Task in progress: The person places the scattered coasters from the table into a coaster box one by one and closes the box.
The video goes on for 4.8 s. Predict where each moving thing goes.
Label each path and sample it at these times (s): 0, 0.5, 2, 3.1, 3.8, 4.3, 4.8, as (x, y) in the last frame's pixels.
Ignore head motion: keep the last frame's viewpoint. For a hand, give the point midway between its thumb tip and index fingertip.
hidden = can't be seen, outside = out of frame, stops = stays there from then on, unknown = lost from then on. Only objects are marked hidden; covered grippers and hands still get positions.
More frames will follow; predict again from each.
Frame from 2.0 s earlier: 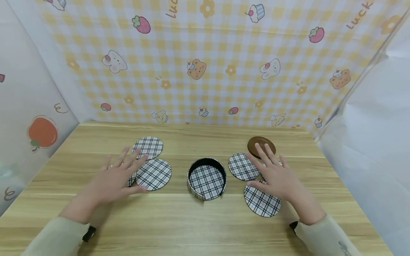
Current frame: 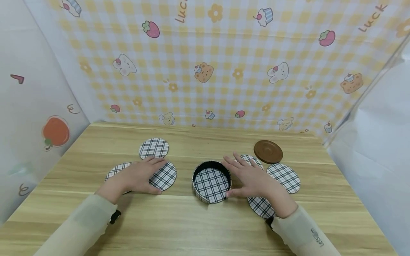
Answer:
round black-and-white plaid coaster: (161, 176) (161, 176) (181, 174) (211, 178) (216, 182) (211, 184) (211, 184)
left hand: (161, 177) (161, 178) (181, 175) (211, 181) (216, 183) (213, 182) (194, 177)

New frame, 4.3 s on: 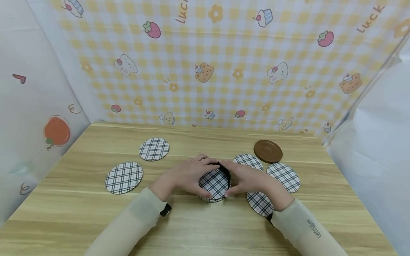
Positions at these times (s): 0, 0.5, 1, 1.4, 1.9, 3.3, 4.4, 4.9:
round black-and-white plaid coaster: (124, 177) (124, 177) (124, 177) (124, 177) (124, 177) (127, 180) (141, 180) (154, 178)
left hand: (214, 181) (195, 176) (162, 169) (138, 173) (125, 178) (127, 182) (141, 181) (153, 180)

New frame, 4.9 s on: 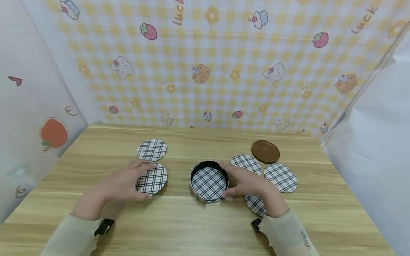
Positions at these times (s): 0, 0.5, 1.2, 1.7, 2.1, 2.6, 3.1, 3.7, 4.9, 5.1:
round black-and-white plaid coaster: (151, 179) (165, 179) (182, 177) (194, 176) (203, 178) (210, 179) (212, 180) (209, 183) stops
left hand: (150, 182) (163, 181) (180, 180) (192, 179) (202, 181) (208, 183) (210, 183) (209, 182) (152, 154) (150, 152)

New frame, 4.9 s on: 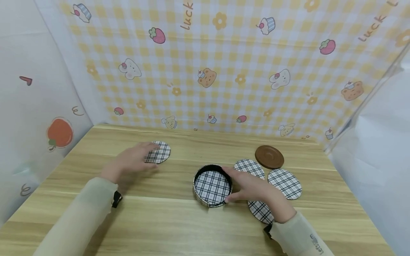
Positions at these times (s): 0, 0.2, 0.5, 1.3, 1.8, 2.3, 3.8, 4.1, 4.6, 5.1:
round black-and-white plaid coaster: (157, 152) (157, 152) (157, 152) (157, 153) (156, 154) (159, 157) (181, 165) (189, 168) (202, 175) (212, 181)
left hand: (156, 156) (154, 154) (154, 153) (156, 154) (155, 156) (157, 159) (179, 167) (188, 171) (201, 179) (210, 184)

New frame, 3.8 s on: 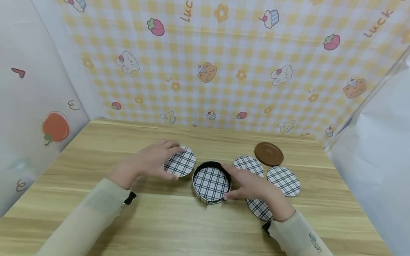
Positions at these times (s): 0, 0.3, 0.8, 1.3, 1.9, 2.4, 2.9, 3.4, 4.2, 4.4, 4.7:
round black-and-white plaid coaster: (180, 161) (188, 165) (201, 172) (211, 178) (215, 181) (216, 182) (212, 184) stops
left hand: (178, 164) (187, 168) (200, 176) (209, 181) (213, 184) (214, 184) (214, 183) (206, 178) stops
right hand: (220, 180) (220, 180) (221, 180) (220, 179) (220, 180) (220, 180) (220, 179) (220, 180) (225, 182) (235, 185) (251, 190)

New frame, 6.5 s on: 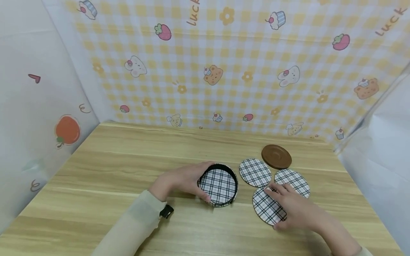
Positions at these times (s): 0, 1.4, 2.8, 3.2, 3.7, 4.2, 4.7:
round black-and-white plaid coaster: (271, 206) (259, 196) (223, 185) (220, 185) stops
right hand: (267, 210) (254, 198) (220, 188) (217, 188) (214, 187) (216, 185) (233, 178)

